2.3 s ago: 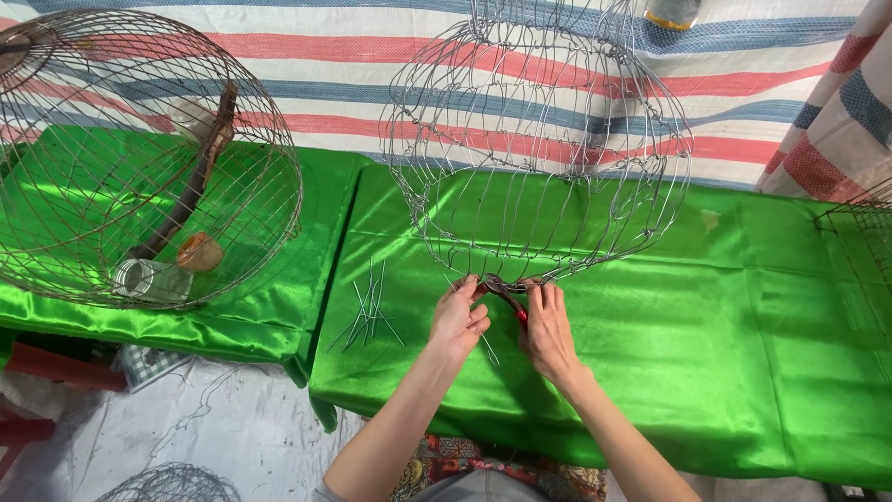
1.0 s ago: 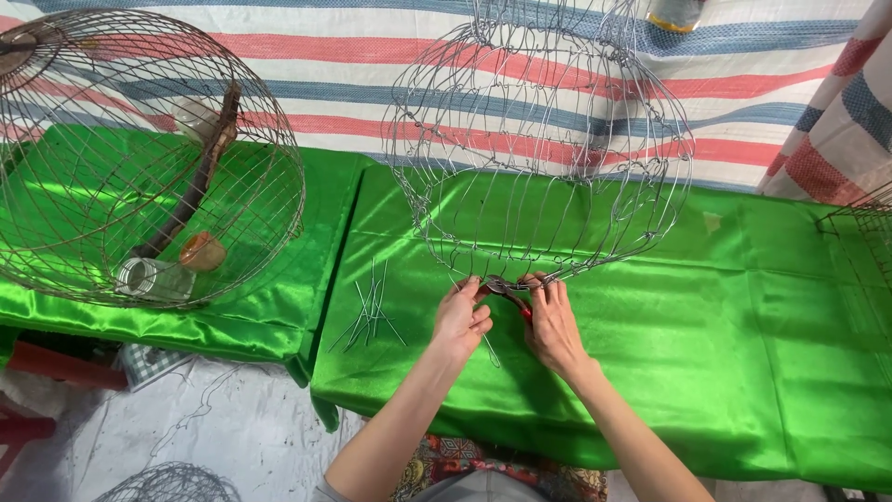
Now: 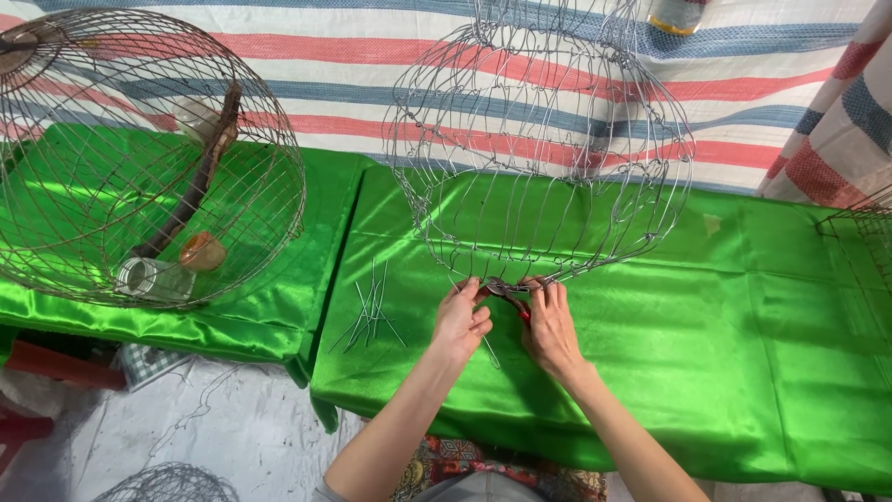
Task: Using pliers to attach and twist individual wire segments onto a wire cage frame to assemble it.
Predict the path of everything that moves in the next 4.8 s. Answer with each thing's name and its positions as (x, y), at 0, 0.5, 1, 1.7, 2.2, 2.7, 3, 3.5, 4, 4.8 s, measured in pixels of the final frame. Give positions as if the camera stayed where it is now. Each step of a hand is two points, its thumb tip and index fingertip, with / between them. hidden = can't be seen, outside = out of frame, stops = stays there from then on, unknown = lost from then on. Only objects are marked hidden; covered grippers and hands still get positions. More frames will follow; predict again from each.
red-handled pliers: (520, 305) (518, 305) (528, 314) (598, 340) (547, 330) (518, 304) (514, 304) (525, 303) (559, 321) (511, 307)
silver wire cage frame: (538, 149) (538, 149) (538, 151) (536, 146) (538, 138) (537, 143) (538, 141) (536, 142) (534, 140) (545, 117)
left hand: (471, 281)/(472, 285) (471, 282)/(472, 285) (472, 280)/(475, 283) (473, 275)/(480, 276) (469, 250)/(484, 262) (471, 254)/(483, 264) (469, 258)/(482, 269) (470, 257)/(481, 268) (464, 256)/(475, 269) (473, 231)/(487, 242)
right hand: (523, 317)/(524, 287) (523, 320)/(524, 292) (537, 332)/(539, 296) (600, 356)/(610, 334) (537, 348)/(547, 323) (506, 317)/(524, 304) (501, 316)/(520, 309) (521, 321)/(539, 313) (555, 342)/(572, 329) (502, 310)/(500, 300)

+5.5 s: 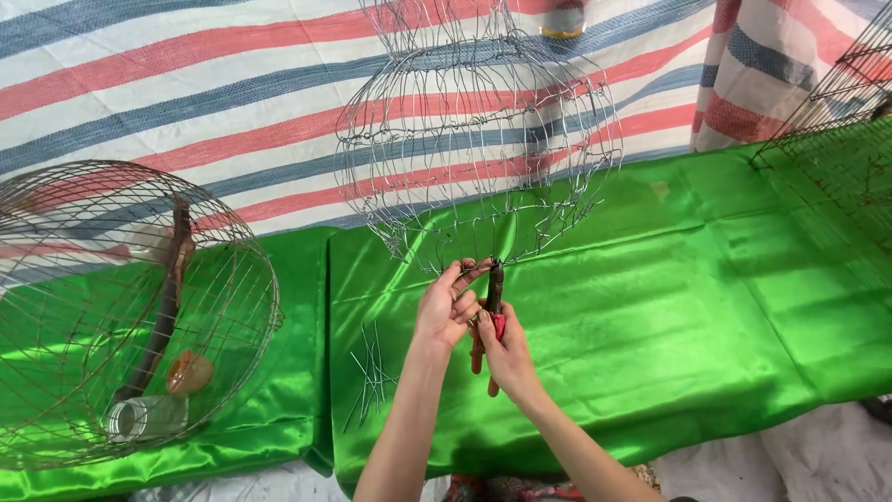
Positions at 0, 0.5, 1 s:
right hand: (483, 313)/(477, 311) (486, 319)/(483, 318) (490, 321)/(487, 327)

